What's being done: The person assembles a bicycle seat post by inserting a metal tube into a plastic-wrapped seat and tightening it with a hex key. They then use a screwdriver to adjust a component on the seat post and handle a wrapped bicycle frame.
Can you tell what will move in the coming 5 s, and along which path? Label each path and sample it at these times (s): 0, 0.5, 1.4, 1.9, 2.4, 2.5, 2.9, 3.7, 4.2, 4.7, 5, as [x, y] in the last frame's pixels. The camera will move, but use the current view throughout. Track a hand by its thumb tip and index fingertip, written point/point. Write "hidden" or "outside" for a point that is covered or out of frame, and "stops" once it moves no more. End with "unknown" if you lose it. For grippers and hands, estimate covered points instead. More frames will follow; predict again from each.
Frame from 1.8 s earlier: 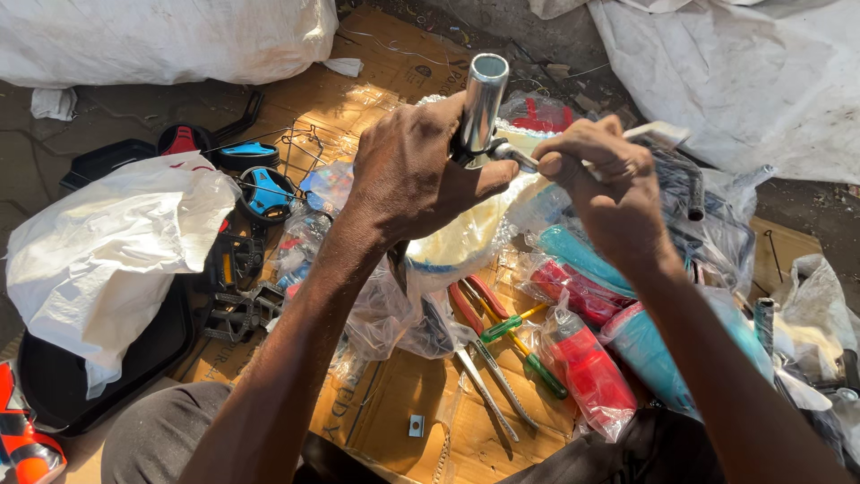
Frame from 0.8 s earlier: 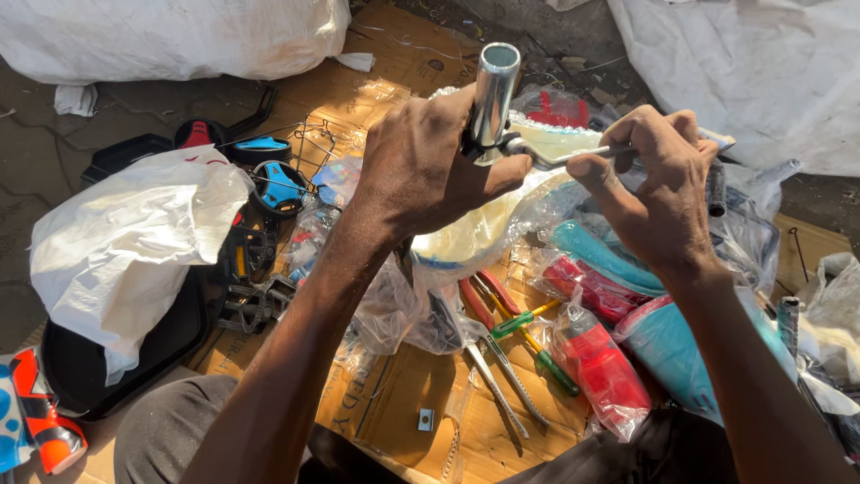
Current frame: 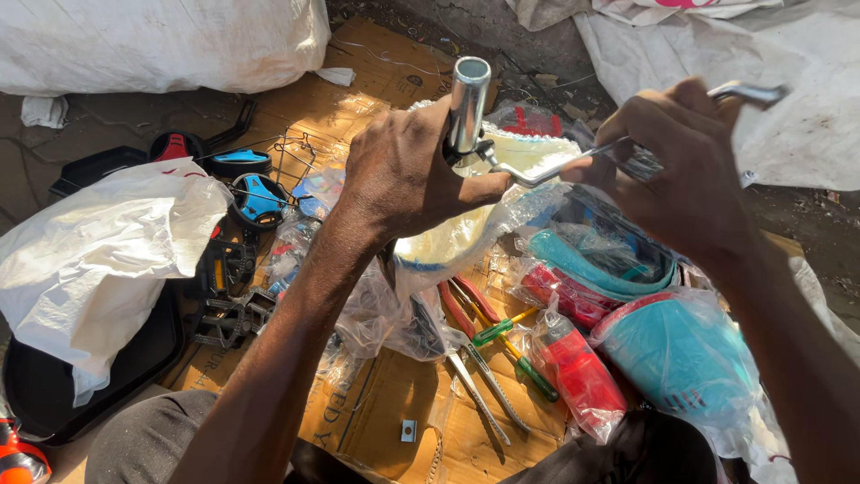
wrapped bicycle seat with metal post and red backrest: [464, 215] [463, 216] [457, 201] [482, 204] [471, 194] [461, 185] [459, 174] [436, 231] [421, 233] stops
offset metal ring wrench: [618, 141] [590, 149] [641, 184] [472, 324] [496, 298] stops
left hand: [506, 180]/[465, 132] [495, 177]/[456, 144] [476, 148]/[423, 161] [531, 134]/[475, 153] [533, 122]/[446, 135] [521, 118]/[434, 119] [385, 211]/[398, 188] [425, 212]/[408, 184] [408, 209]/[365, 177] [406, 186]/[373, 181] [410, 181]/[358, 175]
right hand: [559, 177]/[605, 152] [541, 170]/[574, 151] [608, 185]/[623, 181] [460, 272]/[458, 285] [434, 299]/[447, 310] [439, 312]/[446, 312] [562, 174]/[542, 187] [566, 104]/[559, 99] [437, 229]/[465, 234] [433, 222]/[463, 231] [432, 225]/[469, 239]

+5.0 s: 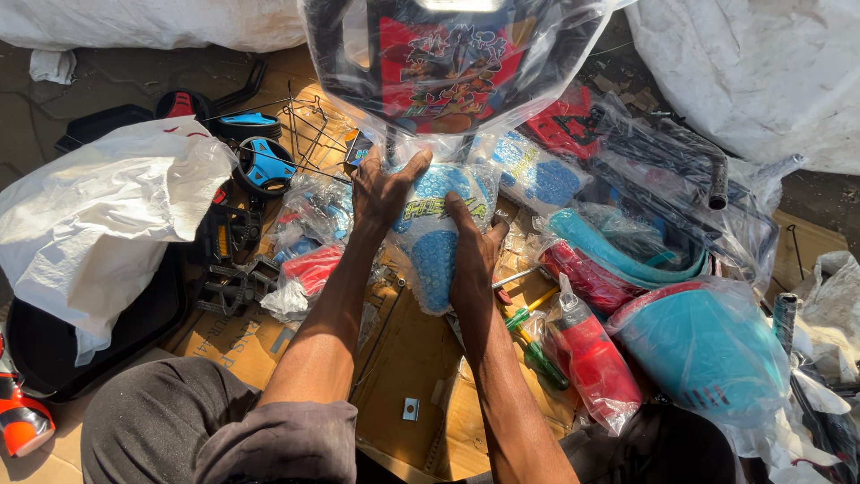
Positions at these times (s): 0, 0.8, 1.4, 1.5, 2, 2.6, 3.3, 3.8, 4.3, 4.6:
wrapped bicycle seat with metal post and red backrest: [437, 215] [438, 216] [442, 190] [463, 128] [483, 96] [476, 119] [483, 152] [485, 156] [459, 168] [448, 152]
offset metal ring wrench: [512, 277] [512, 277] [512, 277] [512, 277] [512, 277] [493, 295] [696, 99] [651, 34] [575, 152] [608, 6]
left hand: [431, 153]/[376, 146] [427, 151]/[406, 164] [434, 127]/[407, 144] [417, 90]/[416, 104] [487, 98]/[425, 30] [500, 83]/[475, 20] [520, 142]/[512, 84] [539, 118]/[498, 82] [516, 131]/[472, 92] [496, 106]/[461, 73]
right hand: [452, 200]/[489, 219] [496, 206]/[481, 209] [496, 187]/[468, 190] [516, 174]/[484, 175] [521, 169]/[492, 193] [493, 300]/[490, 294] [630, 119]/[605, 107] [622, 81]/[672, 31] [557, 144]/[562, 168] [597, 68]/[659, 28]

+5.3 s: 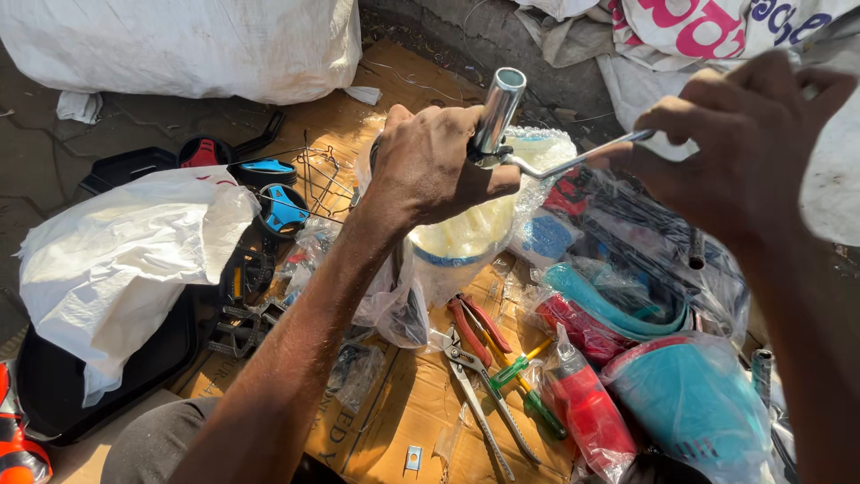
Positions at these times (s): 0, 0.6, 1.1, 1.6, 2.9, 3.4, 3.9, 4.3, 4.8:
wrapped bicycle seat with metal post and red backrest: [470, 218] [475, 226] [467, 226] [464, 227] [471, 218] [461, 228] [481, 223] [473, 228] [480, 236]
offset metal ring wrench: [638, 136] [584, 171] [605, 112] [542, 206] hidden [568, 203] [624, 114] [561, 206] [651, 114]
left hand: [516, 178]/[482, 153] [526, 178]/[497, 151] [511, 179]/[478, 152] [512, 186]/[476, 152] [520, 180]/[488, 158] [506, 182]/[473, 131] [520, 177]/[483, 150] [524, 190]/[490, 147] [520, 189]/[490, 159]
right hand: [600, 162]/[650, 124] [565, 172]/[591, 186] [606, 154]/[641, 111] [555, 204]/[551, 226] unknown

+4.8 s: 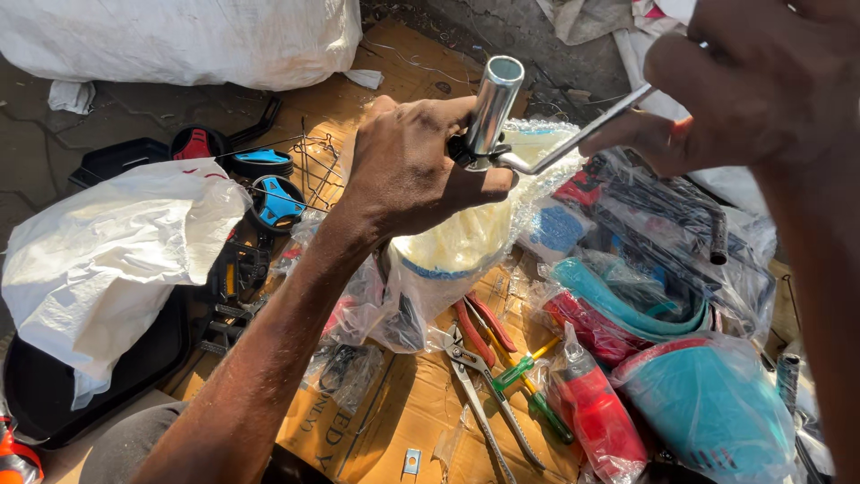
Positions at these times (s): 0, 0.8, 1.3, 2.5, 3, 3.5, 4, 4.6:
wrapped bicycle seat with metal post and red backrest: [464, 229] [468, 213] [455, 230] [443, 226] [447, 220] [440, 231] [435, 222] [450, 219]
offset metal ring wrench: [638, 94] [582, 80] [519, 203] [519, 197] [591, 78] [506, 196] [575, 73] [533, 185]
left hand: [503, 179]/[473, 147] [511, 168]/[484, 134] [506, 178]/[469, 142] [494, 176]/[454, 136] [491, 175]/[456, 148] [495, 182]/[448, 147] [477, 166]/[433, 144] [501, 169]/[462, 120]
right hand: [611, 142]/[698, 82] [584, 117]/[616, 68] [523, 205]/[517, 238] [518, 193]/[515, 209] [575, 106]/[646, 52] [506, 202]/[503, 219] [588, 104]/[627, 72] [532, 188]/[536, 206]

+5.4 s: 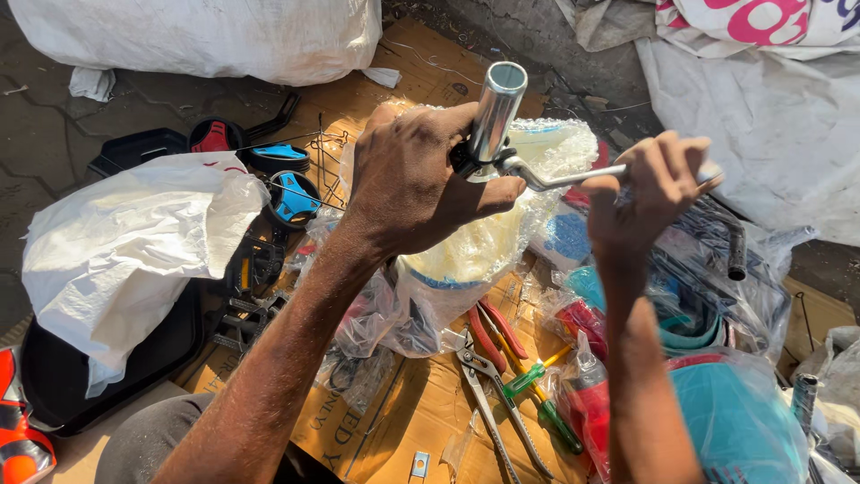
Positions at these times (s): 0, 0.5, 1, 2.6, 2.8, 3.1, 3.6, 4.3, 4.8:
offset metal ring wrench: [605, 173] [609, 193] [628, 117] [496, 322] [498, 314] [476, 342] stops
left hand: [516, 187]/[472, 161] [513, 188]/[479, 118] [500, 188]/[458, 156] unknown
right hand: [591, 177]/[624, 182] [574, 187]/[595, 194] [589, 140]/[672, 111] [491, 345]/[507, 340] [486, 347]/[508, 345] [483, 365]/[505, 349] [669, 297]/[671, 288] [622, 272]/[625, 277] [586, 248]/[610, 235]

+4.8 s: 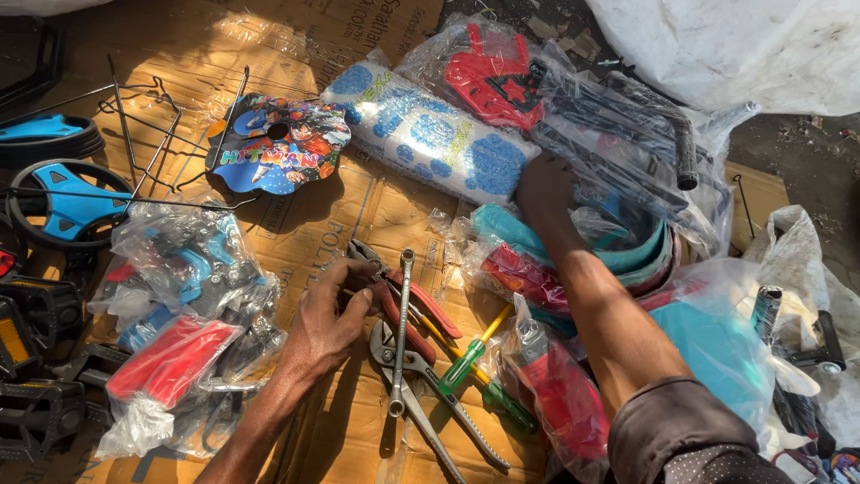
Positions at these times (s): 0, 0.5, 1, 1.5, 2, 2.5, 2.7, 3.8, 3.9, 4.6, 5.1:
offset metal ring wrench: [402, 332] [402, 332] [402, 332] [402, 332] [402, 332] [402, 332] [447, 382] [386, 339] [382, 336] hidden hidden
wrapped black backrest with blue picture: [605, 181] [685, 174] outside [856, 54] [267, 315] [307, 250] [307, 259] [154, 339] [157, 324] [155, 320] [154, 306]
wrapped curved teal mudguard: [611, 258] [611, 258] [796, 287] [765, 381] [743, 317] stops
wrapped red plastic plate: [493, 81] [511, 70] [344, 29] stops
wrapped white pad with red spots: hidden [612, 109] [445, 50] [476, 130] stops
left hand: [365, 289]/[369, 272] [361, 286]/[368, 267] [380, 299]/[358, 251] [384, 313]/[207, 201] [204, 225]/[247, 220] [309, 273]/[255, 232] [297, 278]/[261, 217] [344, 328]/[337, 315] [347, 329]/[331, 319] [346, 331]/[342, 306] [349, 336]/[360, 298]
right hand: [528, 177]/[554, 157] [703, 128]/[729, 127] outside outside [484, 160]/[464, 155] [400, 358]/[425, 309] [435, 336]/[458, 312] [386, 304]/[368, 311] [383, 297]/[370, 312] [377, 322]/[369, 301] [378, 309]/[357, 295]

